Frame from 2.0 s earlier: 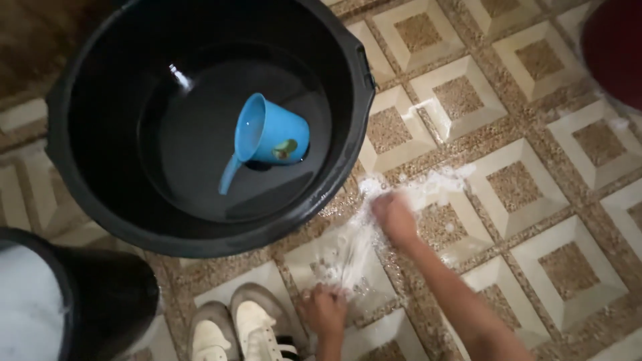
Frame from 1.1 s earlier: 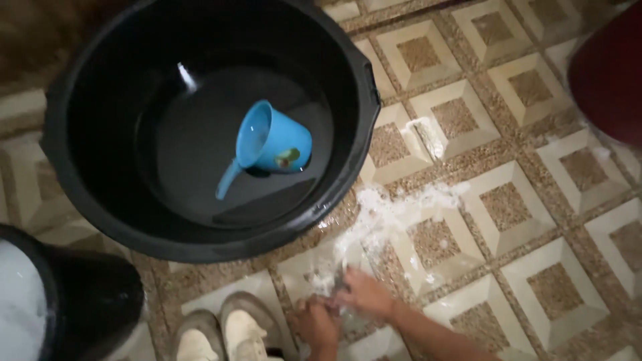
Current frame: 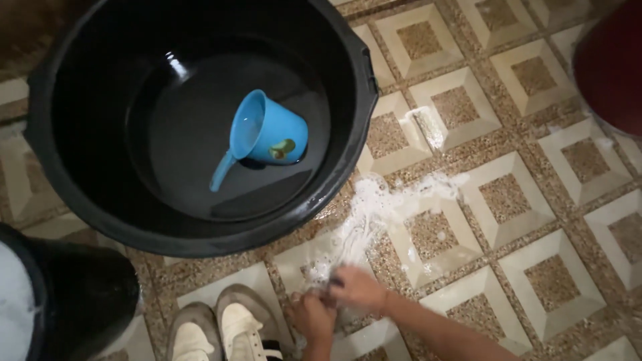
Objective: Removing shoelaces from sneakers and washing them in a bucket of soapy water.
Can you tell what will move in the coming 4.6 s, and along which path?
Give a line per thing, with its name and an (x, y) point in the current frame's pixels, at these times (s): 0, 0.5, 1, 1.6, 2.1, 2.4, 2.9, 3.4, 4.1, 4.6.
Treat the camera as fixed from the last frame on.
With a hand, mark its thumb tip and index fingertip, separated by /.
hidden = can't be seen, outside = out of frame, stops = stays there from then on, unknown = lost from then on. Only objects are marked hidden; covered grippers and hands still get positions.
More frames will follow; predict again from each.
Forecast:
white shoelaces: (350, 246) (355, 248) (353, 245) (323, 308) (338, 296) (339, 272) (336, 284) (340, 293) (337, 290) (339, 288)
small dark scrub brush: (336, 282) (390, 268) (397, 294) (326, 307) (350, 269) (332, 296) (361, 249) (354, 260) (368, 240) (385, 243)
left hand: (333, 303)/(328, 301) (353, 286)/(334, 254) (351, 258)/(350, 246) (321, 325)/(318, 314) (321, 327)/(316, 321) (319, 330)/(314, 321) (323, 331)/(316, 325) (318, 333)/(315, 328) (315, 337)/(314, 329) (327, 334)/(309, 310)
right hand: (336, 287)/(337, 282) (384, 263)/(388, 261) (388, 287)/(392, 284) (329, 300)/(330, 293) (344, 273)/(348, 272) (333, 298)/(332, 289) (351, 263)/(356, 262) (340, 271)/(343, 268) (350, 265)/(354, 263) (382, 236)/(388, 234)

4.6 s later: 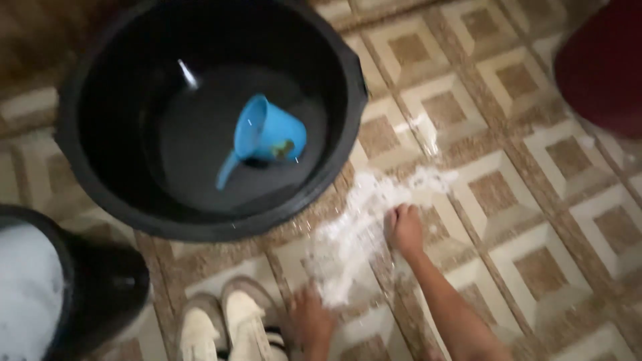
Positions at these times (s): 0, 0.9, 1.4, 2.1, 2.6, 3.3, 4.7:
white shoelaces: (346, 263) (358, 231) (344, 245) (339, 249) (351, 249) (368, 218) hidden
small dark scrub brush: (392, 221) (400, 262) (340, 262) (344, 257) (379, 208) (410, 209) hidden
left hand: (333, 305)/(317, 282) (341, 254)/(338, 235) (327, 284)/(326, 275) (333, 282)/(325, 278) (328, 281)/(320, 281) (323, 278)/(320, 267) (101, 322)/(97, 305)
right hand: (389, 215)/(395, 213) (396, 255)/(402, 255) (340, 260)/(339, 256) (338, 264)/(340, 260) (355, 234)/(355, 235) (366, 244)/(352, 224) (111, 283)/(114, 278)

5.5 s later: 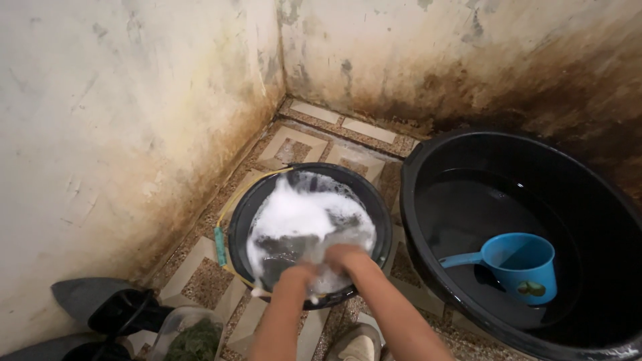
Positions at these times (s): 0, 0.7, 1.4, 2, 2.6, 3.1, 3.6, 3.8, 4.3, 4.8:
white shoelaces: (321, 263) (322, 227) (313, 264) (309, 206) hidden hidden (321, 232) (323, 207) (329, 224) (326, 214)
left hand: (318, 270)/(318, 245) (315, 223)/(316, 214) (300, 275)/(295, 269) (264, 214)/(271, 207) (319, 255)/(318, 256) (317, 291)/(319, 270) (328, 255)/(332, 236) (304, 214)/(316, 205) (325, 223)/(308, 191) (317, 231)/(327, 215)
right hand: (337, 263)/(330, 257) (329, 230)/(328, 232) (338, 275)/(335, 270) (345, 193)/(335, 197) (336, 275)/(343, 261) (338, 278)/(339, 268) (328, 224)/(320, 224) (351, 184)/(334, 194) (343, 199)/(319, 203) (319, 213)/(313, 206)

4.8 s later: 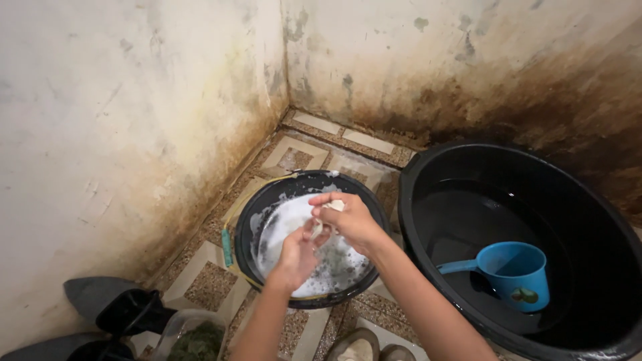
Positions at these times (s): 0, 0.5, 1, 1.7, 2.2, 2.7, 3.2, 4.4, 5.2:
white shoelaces: (325, 217) (313, 224) (339, 204) (319, 224) (261, 267) outside outside outside outside
left hand: (316, 233)/(326, 219) (295, 210)/(311, 207) (292, 216)/(306, 213) (305, 212)/(326, 215) (232, 271)/(247, 257) outside outside outside outside
right hand: (318, 214)/(313, 208) (313, 223)/(303, 209) (321, 200)/(319, 188) (323, 198)/(318, 219) (237, 242)/(248, 256) outside outside outside outside

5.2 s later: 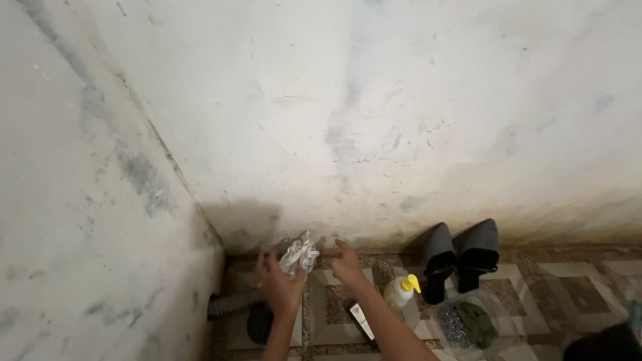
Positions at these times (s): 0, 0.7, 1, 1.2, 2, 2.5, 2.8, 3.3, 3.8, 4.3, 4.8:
white shoelaces: (299, 254) (352, 247) (367, 259) (471, 265) outside outside outside outside outside outside outside
left hand: (296, 265)/(270, 250) (347, 247)/(339, 241) (371, 244)/(367, 239) (465, 266)/(456, 251) outside outside outside outside outside outside outside
right hand: (335, 264)/(338, 238) (484, 254)/(479, 231) outside outside outside outside outside outside outside outside outside

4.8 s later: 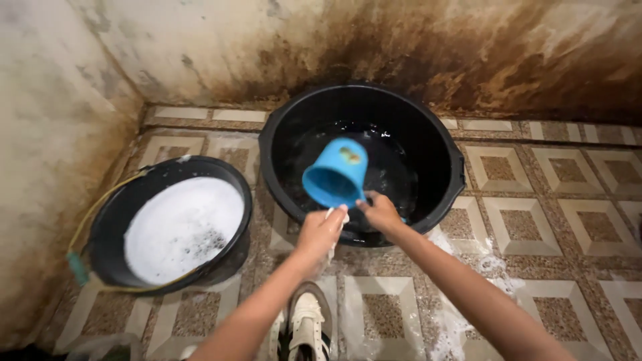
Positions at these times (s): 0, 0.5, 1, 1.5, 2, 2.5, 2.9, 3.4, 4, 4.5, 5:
white shoelaces: (334, 229) (247, 282) (264, 330) (312, 341) (313, 346) outside (321, 350) (332, 352) (347, 333) (375, 314) (390, 283)
blue plastic water dipper: (336, 173) outside stops
left hand: (343, 208)/(345, 229) (241, 228)/(250, 259) (229, 307)/(257, 340) (290, 341)/(282, 319) (297, 317)/(320, 305) (289, 319)/(318, 315) (299, 323)/(302, 301) (334, 342)/(300, 318) (344, 341)/(350, 332) (345, 328)/(347, 333) (327, 323)/(327, 319)
right hand: (358, 199)/(362, 194) (298, 252)/(290, 263) (292, 307)/(256, 312) (311, 315)/(297, 322) outside/(298, 334) outside/(275, 336) (337, 337)/(318, 309) (361, 330)/(324, 319) (358, 319)/(342, 305) (379, 274)/(372, 291) (382, 272)/(383, 291)

